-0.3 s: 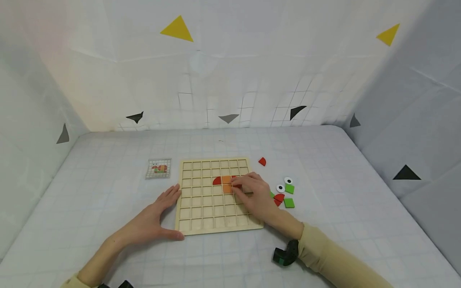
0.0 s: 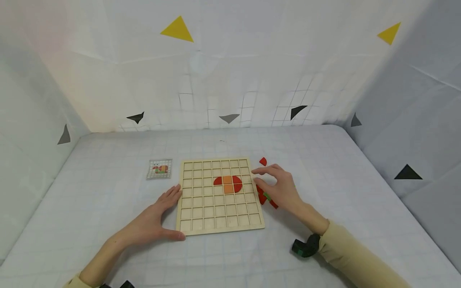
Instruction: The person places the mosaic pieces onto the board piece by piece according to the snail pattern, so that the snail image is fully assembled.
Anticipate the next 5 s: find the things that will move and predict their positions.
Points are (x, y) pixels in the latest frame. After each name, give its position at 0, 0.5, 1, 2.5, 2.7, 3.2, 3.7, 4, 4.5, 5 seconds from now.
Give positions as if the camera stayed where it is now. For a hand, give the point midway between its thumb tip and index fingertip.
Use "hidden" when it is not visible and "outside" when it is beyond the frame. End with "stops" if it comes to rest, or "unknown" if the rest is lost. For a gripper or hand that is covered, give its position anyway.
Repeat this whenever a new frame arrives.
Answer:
red quarter-circle tile: (280, 197) (280, 197) (280, 195) (278, 191) (278, 191) (278, 190) (275, 189) (275, 188) (247, 190) (220, 190)
right hand: (259, 177) (283, 190) (283, 198) (284, 191) (283, 192) (284, 191) (284, 190) (284, 190) (256, 191) (227, 191)

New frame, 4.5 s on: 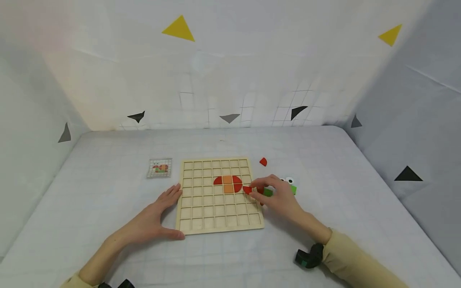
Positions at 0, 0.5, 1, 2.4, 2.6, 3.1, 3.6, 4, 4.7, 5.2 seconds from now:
red quarter-circle tile: (247, 190) (220, 189) stops
right hand: (256, 191) (227, 191) (226, 190) (227, 190) (227, 191) (230, 188) (270, 188) (280, 198) (280, 203) (278, 203)

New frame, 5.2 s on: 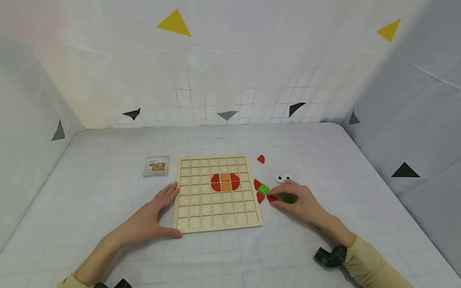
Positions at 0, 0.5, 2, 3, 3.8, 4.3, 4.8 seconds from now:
red quarter-circle tile: (272, 198) (272, 199) (239, 194) stops
right hand: (276, 201) (276, 200) (242, 196) (242, 198) (271, 190) stops

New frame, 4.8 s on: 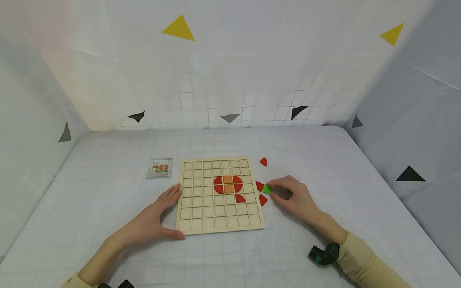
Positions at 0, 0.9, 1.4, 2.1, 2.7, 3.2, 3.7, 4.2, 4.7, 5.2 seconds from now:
green square tile: (267, 189) (244, 192) (231, 195) stops
green square tile: (291, 189) (291, 189) (291, 189) (291, 189) (291, 189) (291, 189) (291, 188) (292, 188) (291, 188) (250, 195)
right hand: (274, 191) (252, 194) (237, 198) (238, 201) (238, 201) (275, 189) (298, 189) (299, 190) (300, 189) (258, 195)

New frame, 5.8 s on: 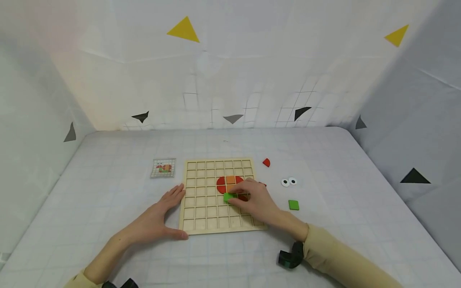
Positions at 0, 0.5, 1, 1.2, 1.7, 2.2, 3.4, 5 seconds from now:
red quarter-circle tile: (264, 185) (264, 185) (264, 185) (264, 185) (264, 185) (264, 185) (263, 185) (222, 199)
right hand: (232, 198) (226, 202) (227, 202) (227, 201) (227, 201) (248, 186) (270, 188) (228, 201)

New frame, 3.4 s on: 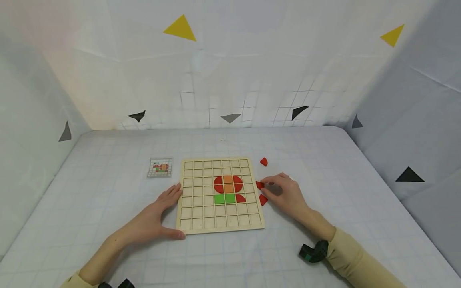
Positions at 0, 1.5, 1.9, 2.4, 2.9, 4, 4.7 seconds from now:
red quarter-circle tile: (260, 185) (220, 199) (208, 199) stops
right hand: (267, 187) (225, 201) (214, 201) (214, 201) (215, 201) (226, 192) (280, 195)

